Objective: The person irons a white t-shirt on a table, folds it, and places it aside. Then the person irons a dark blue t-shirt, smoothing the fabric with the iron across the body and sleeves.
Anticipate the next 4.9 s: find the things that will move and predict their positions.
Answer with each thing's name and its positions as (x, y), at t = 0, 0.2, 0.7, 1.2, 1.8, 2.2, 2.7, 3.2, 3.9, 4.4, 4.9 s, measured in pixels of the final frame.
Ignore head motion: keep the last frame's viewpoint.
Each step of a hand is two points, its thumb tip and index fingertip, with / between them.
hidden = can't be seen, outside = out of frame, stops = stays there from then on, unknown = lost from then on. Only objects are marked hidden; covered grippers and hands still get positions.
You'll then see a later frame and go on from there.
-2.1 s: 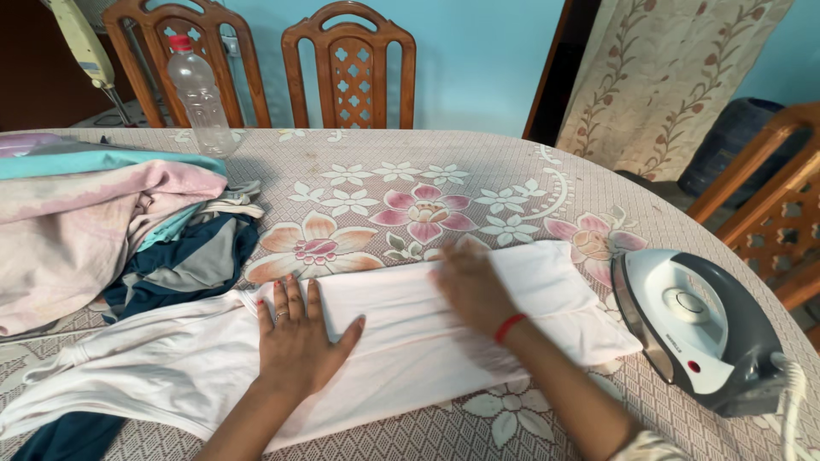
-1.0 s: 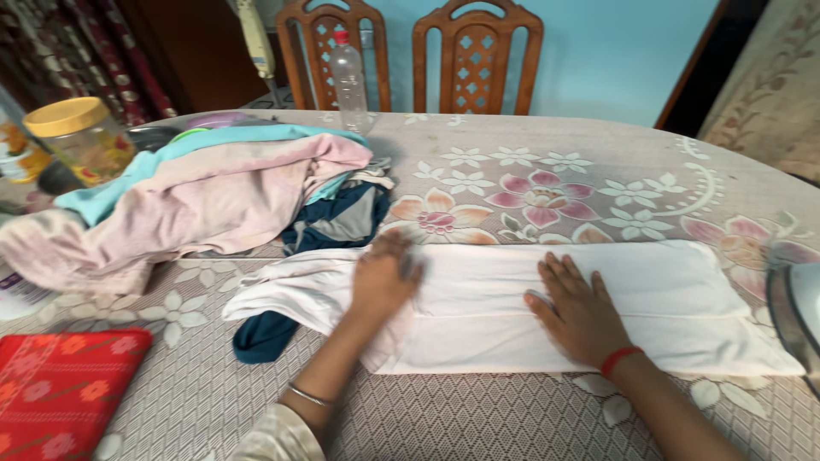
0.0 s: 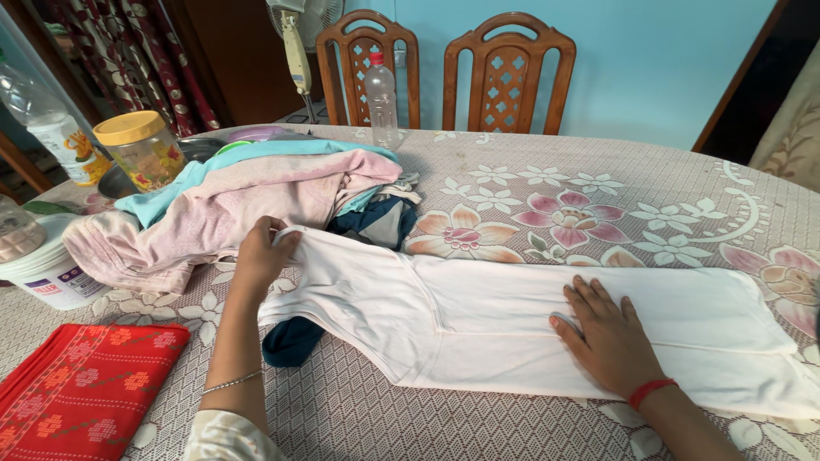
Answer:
white sleeveless t-shirt: (525, 328) (526, 327) (549, 332) (566, 338) (591, 331) (596, 332) (593, 332) (600, 328) stops
left hand: (295, 231)/(286, 228) (306, 221)/(300, 217) (473, 270)/(471, 234) (341, 289)/(345, 273) (436, 318)/(433, 302) (469, 389)/(474, 362) (396, 345)/(391, 320) (388, 355)/(382, 335) (382, 361)/(379, 348) (392, 325)/(387, 321) (449, 312)/(428, 267)
right hand: (558, 327)/(570, 288) (557, 328)/(570, 289) (556, 327)/(568, 288) (537, 307)/(530, 286) (488, 284)/(480, 258) (490, 295)/(481, 278) (490, 288)/(484, 275) (490, 318)/(493, 304) (502, 358)/(502, 338) (524, 304)/(523, 282) (508, 280)/(501, 274)

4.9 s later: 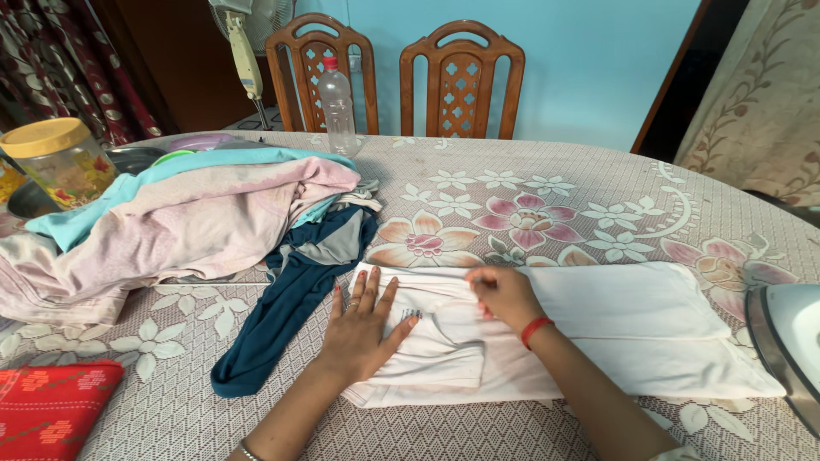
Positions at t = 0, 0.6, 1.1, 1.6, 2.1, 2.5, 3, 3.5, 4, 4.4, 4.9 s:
white sleeveless t-shirt: (561, 330) (557, 336) (547, 337) (551, 334) (545, 335) (528, 337) (549, 334) (564, 338) (565, 340) (560, 347) (565, 342)
left hand: (413, 324)/(390, 278) (396, 310)/(385, 277) (359, 308)/(342, 282) (371, 279)/(368, 289) (369, 273)/(362, 272) (344, 253)/(338, 250) (421, 234)/(411, 237) (501, 268)/(486, 255) (483, 269)/(484, 255) (484, 322)/(461, 268) (495, 350)/(461, 292)
right hand: (471, 286)/(465, 281) (475, 317)/(474, 291) (642, 291)/(639, 280) (350, 446)/(326, 404) (340, 401)/(330, 387) (358, 387)/(328, 378) (472, 379)/(456, 348) (555, 381)/(538, 370) (547, 391)/(538, 384) (549, 333)/(547, 316) (510, 283)/(517, 283)

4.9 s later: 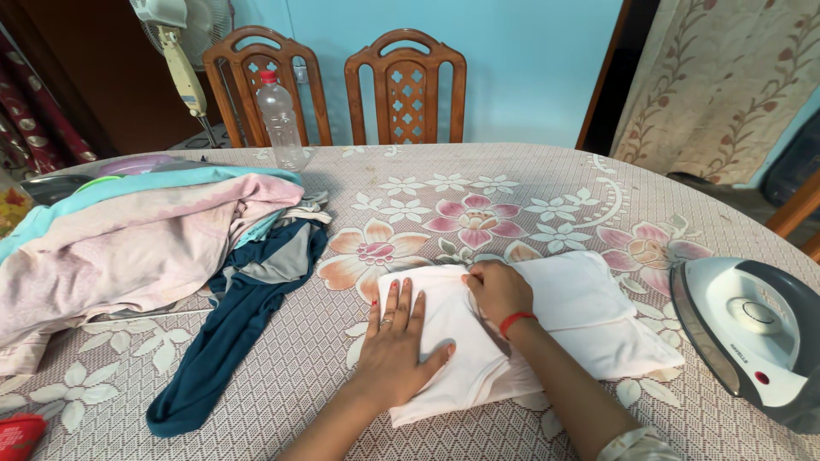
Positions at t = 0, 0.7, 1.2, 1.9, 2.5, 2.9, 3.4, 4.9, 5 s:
white sleeveless t-shirt: (519, 330) (516, 333) (512, 330) (513, 332) (499, 317) (522, 328) (539, 324) stops
left hand: (451, 346)/(416, 293) (389, 302)/(399, 283) (347, 282)/(365, 278) (352, 284)/(369, 281) (359, 288)/(373, 281) (373, 291)/(382, 282) (402, 304)/(409, 293) (462, 276)/(453, 259) (469, 280)/(463, 259)
right hand: (464, 279)/(472, 279) (474, 293)/(479, 273) (377, 357)/(386, 346) (393, 325)/(393, 310) (500, 257)/(491, 259) (543, 300)/(534, 288) (580, 296)/(576, 283) (588, 304)/(602, 286) (584, 313)/(601, 304)

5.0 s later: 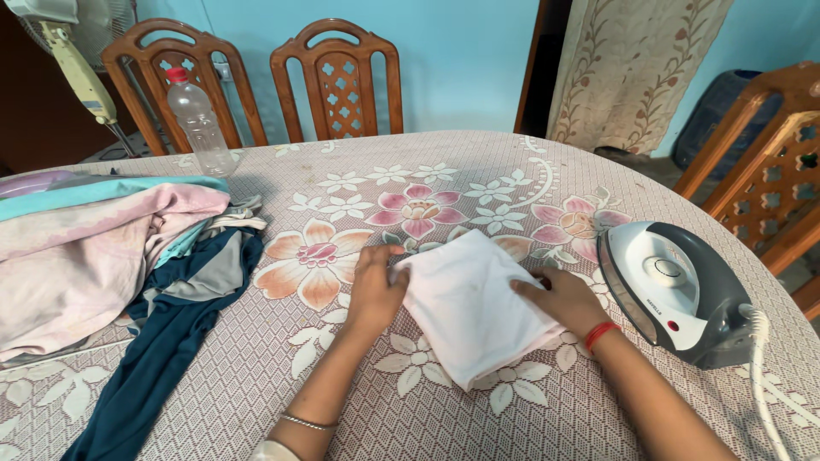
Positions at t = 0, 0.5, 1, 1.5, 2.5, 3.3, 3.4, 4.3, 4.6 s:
white sleeveless t-shirt: (477, 307) (470, 309) (411, 314) (421, 229) (435, 321) (437, 319) (434, 314) (422, 318) (421, 322)
left hand: (404, 271)/(397, 251) (435, 276)/(442, 231) (363, 346)/(381, 315) (349, 290)/(370, 262) (396, 285)/(398, 274) (426, 317)/(438, 290) (404, 291)/(405, 278) (380, 328)/(379, 298) (366, 285)/(366, 278)
right hand: (513, 289)/(529, 278) (492, 283)/(492, 264) (446, 344)/(425, 340) (474, 262)/(458, 266) (484, 336)/(477, 311) (501, 327)/(492, 311) (501, 330)/(492, 313) (472, 330)/(472, 321) (476, 316)/(460, 304)

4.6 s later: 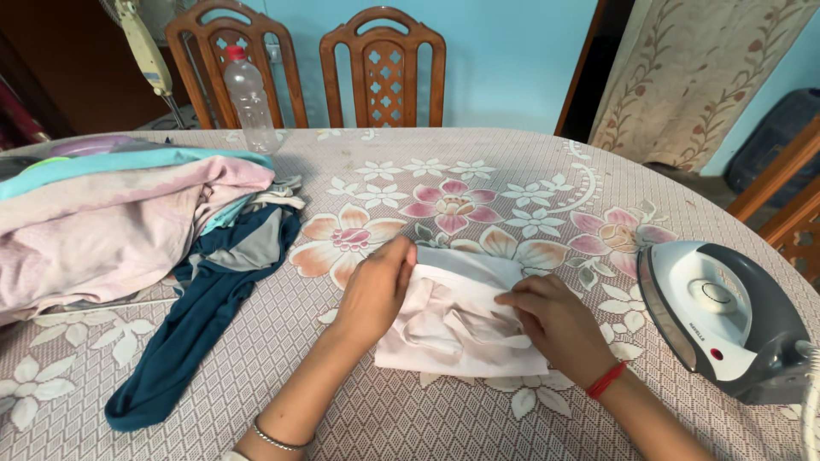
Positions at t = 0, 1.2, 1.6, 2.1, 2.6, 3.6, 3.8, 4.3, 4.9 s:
left hand: (411, 270)/(412, 264) (385, 336)/(375, 331) (394, 336)/(402, 312) (419, 354)/(423, 323) (405, 349)/(414, 326) (428, 357)/(410, 352) (431, 317)/(433, 306) (414, 301)/(397, 274) (390, 314)/(391, 313)
right hand: (518, 315)/(503, 301) (529, 352)/(535, 341) (490, 355)/(492, 317) (485, 352)/(479, 328) (517, 345)/(506, 326) (501, 369)/(503, 366) (484, 327)/(480, 309) (497, 322)/(505, 282) (423, 360)/(417, 330)

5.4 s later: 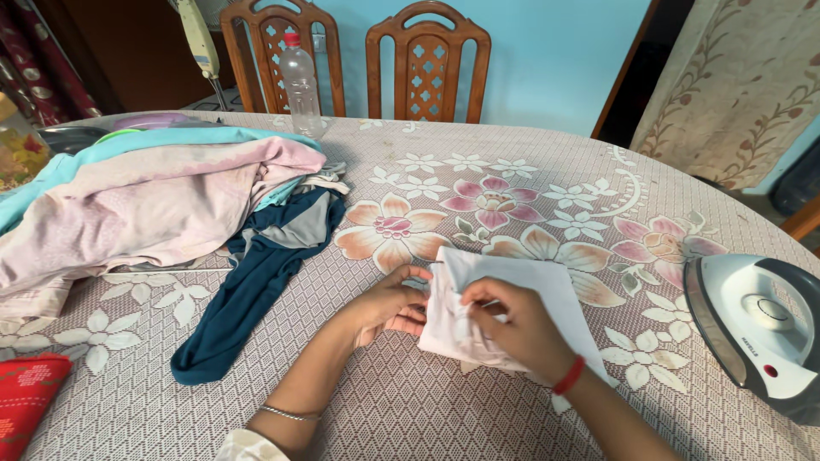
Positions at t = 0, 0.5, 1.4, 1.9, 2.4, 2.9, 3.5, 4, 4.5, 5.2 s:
left hand: (429, 298)/(432, 283) (439, 297)/(437, 278) (452, 258)/(451, 270) (447, 261)/(452, 252) (459, 266)/(468, 270) (455, 258)/(474, 274) (463, 309)/(436, 248) (451, 324)/(460, 320) (446, 293)/(462, 280) (462, 307)/(477, 282)
right hand: (472, 314)/(468, 308) (486, 303)/(475, 298) (475, 345)/(474, 334) (464, 315)/(471, 294) (452, 318)/(451, 309) (445, 338)/(446, 311) (507, 323)/(501, 313) (572, 335)/(596, 354) (591, 314)/(584, 289) (564, 335)/(548, 313)

